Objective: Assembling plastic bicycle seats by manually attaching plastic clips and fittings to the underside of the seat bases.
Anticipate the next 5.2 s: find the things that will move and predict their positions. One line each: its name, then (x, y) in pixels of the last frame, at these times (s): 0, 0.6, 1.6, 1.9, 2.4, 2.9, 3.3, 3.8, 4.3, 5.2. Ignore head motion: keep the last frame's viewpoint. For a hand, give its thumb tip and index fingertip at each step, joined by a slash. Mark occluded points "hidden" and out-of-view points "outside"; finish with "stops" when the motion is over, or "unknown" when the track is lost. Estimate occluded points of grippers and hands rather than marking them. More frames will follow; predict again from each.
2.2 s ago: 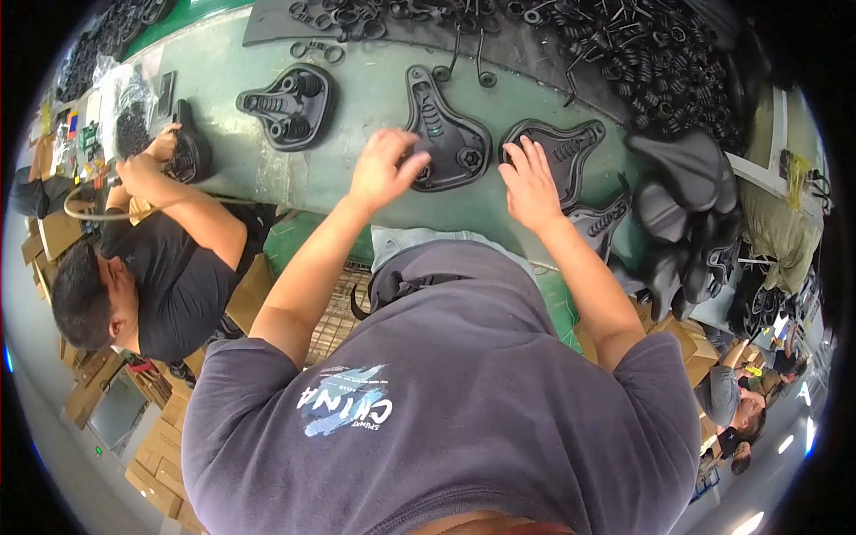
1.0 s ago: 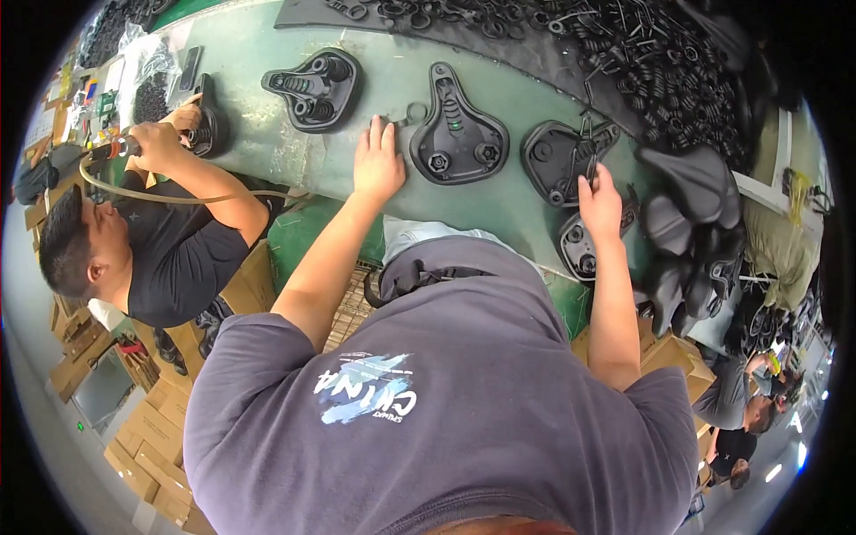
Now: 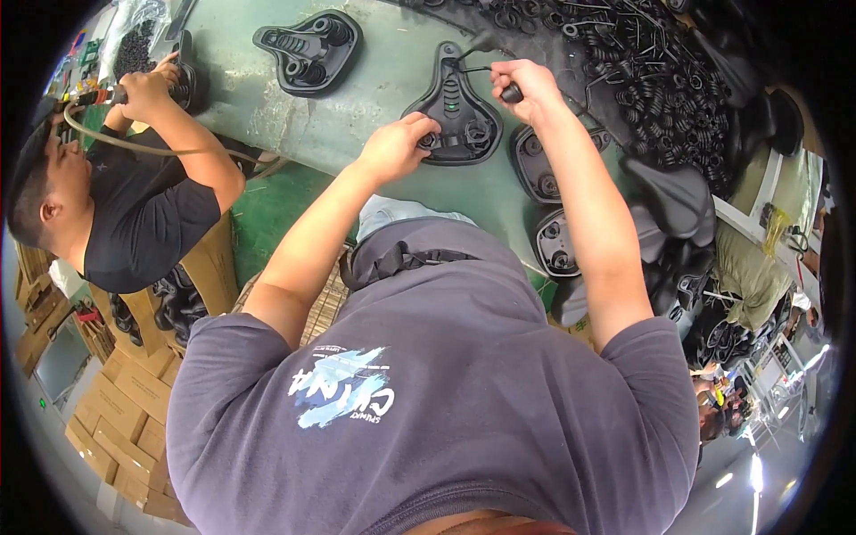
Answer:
black bicycle saddle: (455, 118) (455, 113) (454, 115) (446, 101) (429, 90) (333, 70) (348, 66) stops
black bicycle saddle: (539, 163) (539, 163) (539, 163) (539, 163) (539, 163) (510, 146) (452, 140) (468, 139) (459, 137) (459, 137)
black bicycle saddle: (556, 243) (556, 243) (556, 243) (556, 243) (556, 243) (556, 243) (576, 230) (567, 203) stops
bent metal saddle rail: (484, 75) (452, 105) (455, 104) (448, 84) (427, 76) (325, 59) (335, 55) (335, 55) (335, 55) hidden
pair of black coil springs: hidden hidden hidden hidden hidden hidden hidden (638, 105) (514, 133) (467, 152)
left hand: (421, 155)/(433, 132) (435, 145)/(436, 109) (434, 78)/(407, 83) (443, 103)/(419, 89) (402, 68)/(389, 82) (298, 74)/(298, 73) (437, 115)/(428, 90) (466, 114)/(460, 92) (504, 149)/(525, 121) outside
right hand: (491, 66)/(487, 66) (455, 100)/(481, 70) (514, 118)/(531, 107) (447, 99)/(467, 84) (449, 74)/(473, 59) (516, 171)/(530, 151) (563, 185)/(590, 183) (610, 97)/(630, 102) (511, 145)/(523, 129) (575, 154)/(602, 145)

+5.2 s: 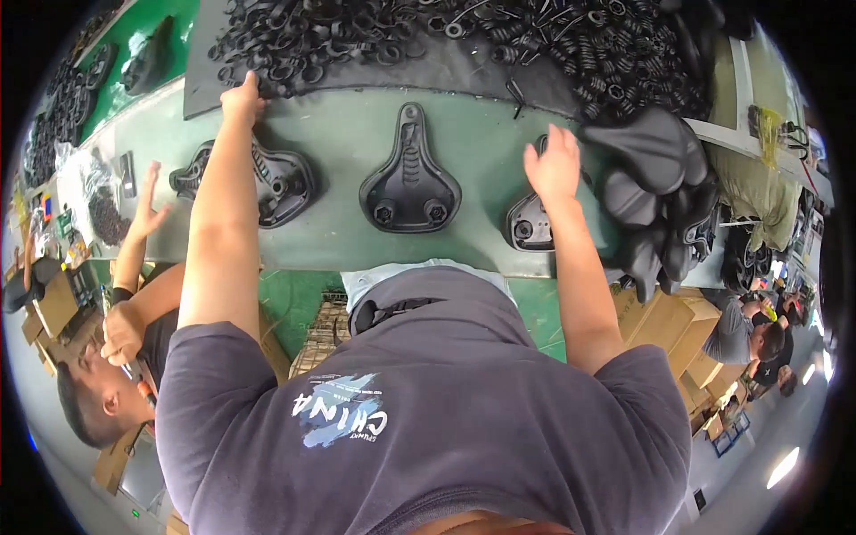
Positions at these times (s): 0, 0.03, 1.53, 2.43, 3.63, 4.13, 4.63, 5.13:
black bicycle saddle: (409, 182) (409, 182) (413, 173) (412, 170) (411, 168) (413, 166) (402, 162) (400, 152)
black plastic double-ring clip: (251, 93) (251, 93) (407, 210) (409, 207) (409, 203) (408, 204) (400, 200) hidden
bent metal saddle rail: (515, 94) (515, 94) (489, 141) (420, 149) (422, 135) (448, 113) (397, 157) (398, 133)
left hand: (253, 75)/(247, 96) (253, 73)/(247, 95) (393, 222)/(385, 195) (391, 223)/(387, 196) (393, 219)/(389, 192) (392, 219)/(389, 193) (394, 217)/(384, 187) (395, 149)/(375, 144)
right hand: (526, 150)/(551, 127) (522, 138)/(545, 115) (497, 150)/(511, 125) (417, 154)/(415, 133) (420, 133)/(417, 132) (433, 116)/(425, 115) (406, 156)/(408, 131) (396, 154)/(414, 122)

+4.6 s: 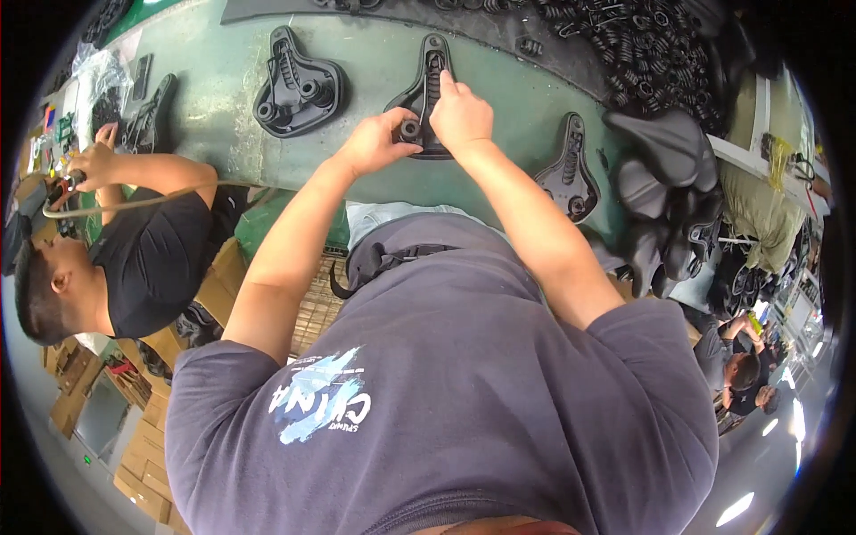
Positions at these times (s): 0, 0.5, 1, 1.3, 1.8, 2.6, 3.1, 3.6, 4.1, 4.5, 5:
black bicycle saddle: (297, 88) (297, 88) (297, 88) (222, 81) (167, 111) stops
black bicycle saddle: (428, 107) (429, 96) (362, 119) (280, 115) (300, 101) stops
black bicycle saddle: (568, 177) (568, 177) (565, 183) (460, 134) stops
bent metal saddle rail: (428, 96) (433, 75) (358, 111) (273, 107) (292, 94) (292, 94) hidden hidden hidden hidden hidden
black plastic double-ring clip: hidden hidden hidden hidden hidden hidden (347, 15) (413, 81) (456, 155) stops
bent metal saddle rail: hidden hidden hidden hidden hidden hidden (561, 36) (606, 37) (619, 68) (676, 33) (634, 72)
pair of black coil springs: hidden (538, 44) (538, 44) (538, 44) (501, 9) (461, 155) (465, 151) (465, 151) (465, 151) (465, 151) hidden
black coil spring: hidden hidden hidden hidden hidden hidden hidden hidden hidden (581, 181) (566, 236)
left hand: (414, 151)/(410, 121) (432, 85)/(410, 80) (329, 127)/(322, 128) (260, 114)/(252, 113) (446, 109)/(439, 91) (419, 161)/(430, 141) (361, 7)/(348, 19) (405, 103)/(390, 83) (431, 166)/(443, 142) stops
right hand: (439, 95)/(446, 74) (430, 91)/(453, 67) (572, 169)/(588, 165) (517, 99)/(527, 91) (486, 24)/(501, 24) (469, 171)/(479, 154) (550, 44)/(566, 48) (609, 41)/(601, 44) (619, 76)/(610, 73) (677, 38)/(669, 29) (539, 241)/(559, 229)

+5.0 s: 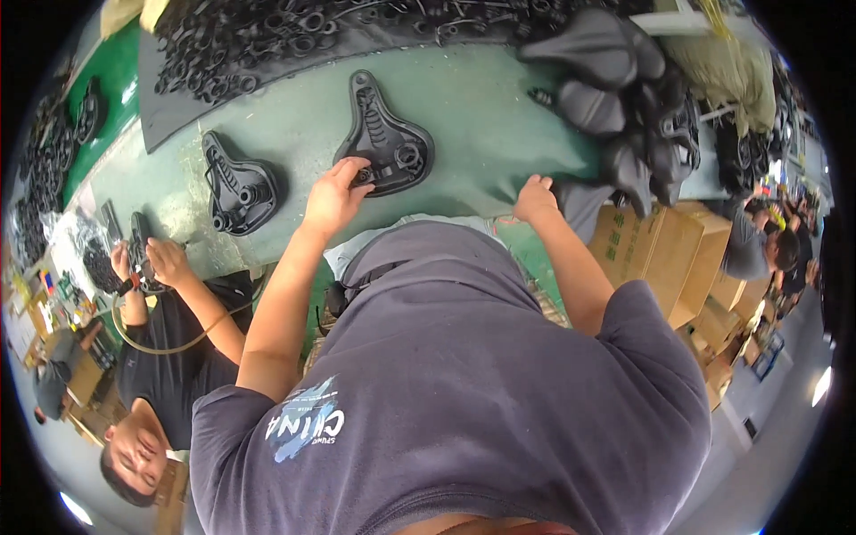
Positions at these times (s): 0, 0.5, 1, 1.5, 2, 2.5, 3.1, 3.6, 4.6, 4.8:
bent metal saddle rail: outside (493, 52) (493, 52) (493, 52) (496, 46) (486, 11) outside (499, 74) (403, 93) (365, 134)
black coil spring: (538, 187) (528, 123) (540, 80) (543, 74) hidden hidden hidden hidden hidden hidden
right hand: (518, 202)/(533, 181) (527, 123)/(535, 108) (517, 96)/(529, 79) (516, 90)/(529, 78) (517, 20)/(528, 19) outside outside (491, 40)/(504, 41) (380, 92)/(387, 89) (356, 137)/(378, 108)

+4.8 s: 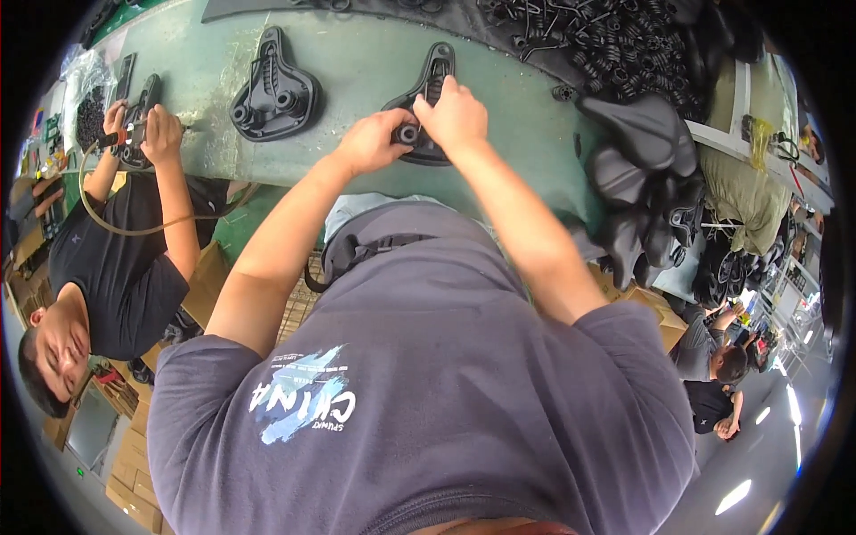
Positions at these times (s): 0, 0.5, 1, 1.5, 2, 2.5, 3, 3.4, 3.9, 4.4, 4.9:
black bicycle saddle: (431, 110) (437, 96) (398, 102) (270, 61) (265, 71) stops
bent metal saddle rail: (425, 102) (438, 79) (392, 95) hidden hidden hidden hidden hidden hidden hidden hidden
left hand: (405, 149)/(413, 123) (436, 92)/(416, 86) (354, 148)/(363, 105) (245, 72)/(255, 77) (378, 63)/(377, 29) unknown
right hand: (418, 99)/(450, 85) (423, 96)/(457, 67) (481, 166)/(481, 171) (442, 216)/(453, 209) (429, 271)/(439, 266) (427, 290)/(427, 284) (493, 252)/(499, 247) (465, 286)/(468, 279) (491, 312)/(493, 308) (520, 279)/(524, 275) (623, 278)/(615, 274)

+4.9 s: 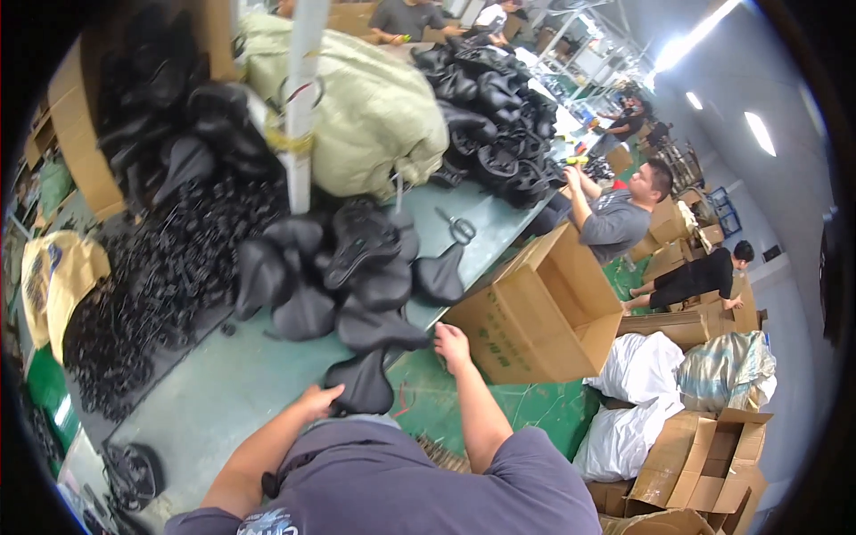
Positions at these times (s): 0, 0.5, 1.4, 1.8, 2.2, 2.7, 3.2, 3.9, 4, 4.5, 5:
black bicycle saddle: (361, 380) (330, 370) (213, 421) (191, 424) stops
black bicycle saddle: (383, 285) (389, 288) (282, 350) (239, 404) (253, 398) (253, 431) stops
black bicycle saddle: (376, 328) (376, 328) (376, 328) (376, 328) (318, 374) (386, 324) (386, 316) (386, 316) (386, 316) (386, 316) hidden
black bicycle saddle: (259, 274) (259, 274) (259, 274) (259, 274) (259, 274) (259, 274) (232, 323) (201, 353) (212, 366) (281, 378) (292, 374)
black bicycle saddle: (304, 310) (304, 310) (304, 310) (304, 310) (304, 310) (304, 310) (304, 310) (273, 352) (294, 347) (330, 350) (342, 344)
left hand: (342, 388)/(328, 391) (314, 382)/(289, 359) (247, 453)/(224, 441) (227, 445)/(203, 443) (245, 396)/(226, 383) (233, 413)/(220, 415) (216, 337)/(225, 348) (213, 359)/(201, 365) (224, 371)/(209, 375) (267, 382)/(251, 372) (193, 445)/(178, 435)
right hand: (435, 324)/(434, 326) (407, 266)/(396, 277) (294, 358)/(320, 326) (261, 425)/(253, 409) (354, 408)/(335, 358) (415, 321)/(415, 302) (325, 339)/(318, 324) (255, 334)/(262, 298) (265, 331)/(276, 278) (283, 332)/(284, 315) (266, 292)/(265, 288)

